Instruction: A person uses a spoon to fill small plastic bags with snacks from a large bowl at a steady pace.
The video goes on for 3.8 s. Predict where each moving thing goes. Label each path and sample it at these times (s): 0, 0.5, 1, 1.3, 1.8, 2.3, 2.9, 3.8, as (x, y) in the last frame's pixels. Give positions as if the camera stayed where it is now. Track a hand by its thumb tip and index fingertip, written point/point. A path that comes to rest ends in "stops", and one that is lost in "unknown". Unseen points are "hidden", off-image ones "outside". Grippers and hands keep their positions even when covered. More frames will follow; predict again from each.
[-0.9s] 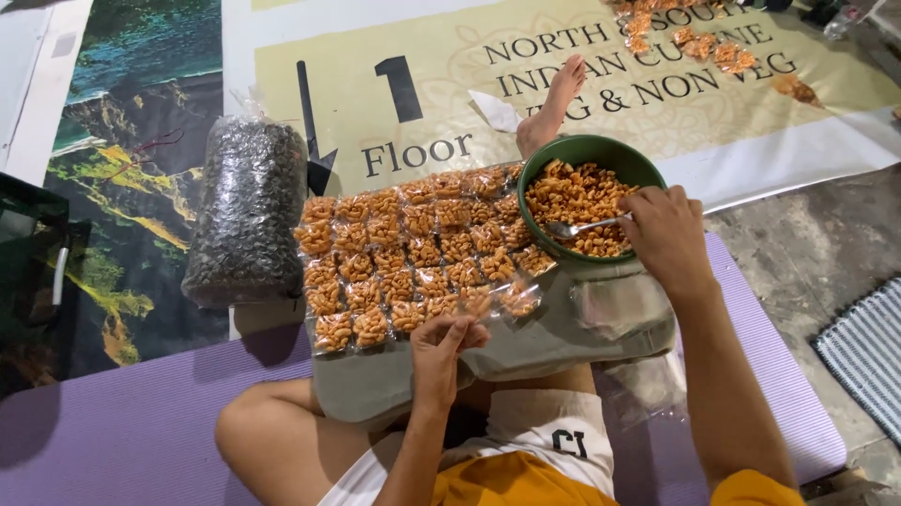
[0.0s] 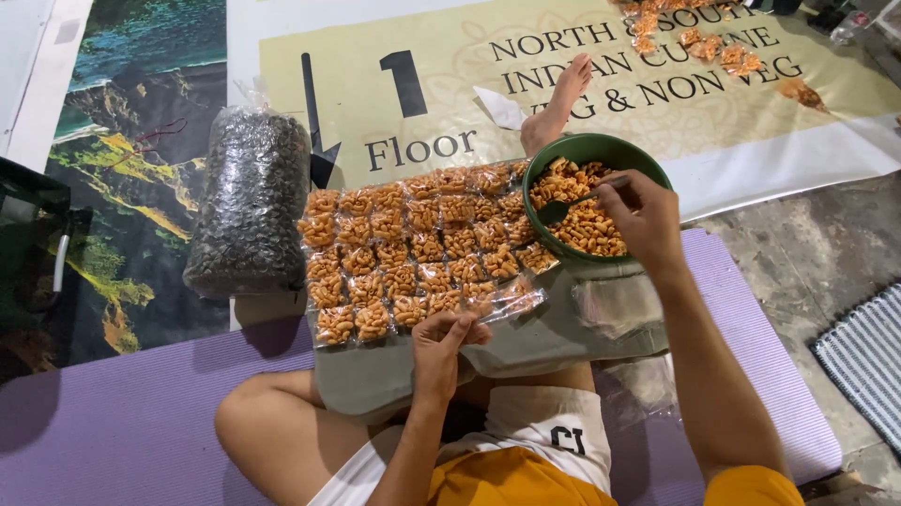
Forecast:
metal spoon: (581, 200) (633, 194) (618, 205) (625, 203) (599, 231) (544, 286) (630, 203) (590, 200)
right hand: (600, 189)/(595, 187) (672, 181)/(675, 178) (644, 188)/(644, 185) (656, 186)/(657, 182) (644, 207)/(643, 202) (577, 278)/(581, 279) (665, 195)/(664, 190) (616, 182)/(613, 180)

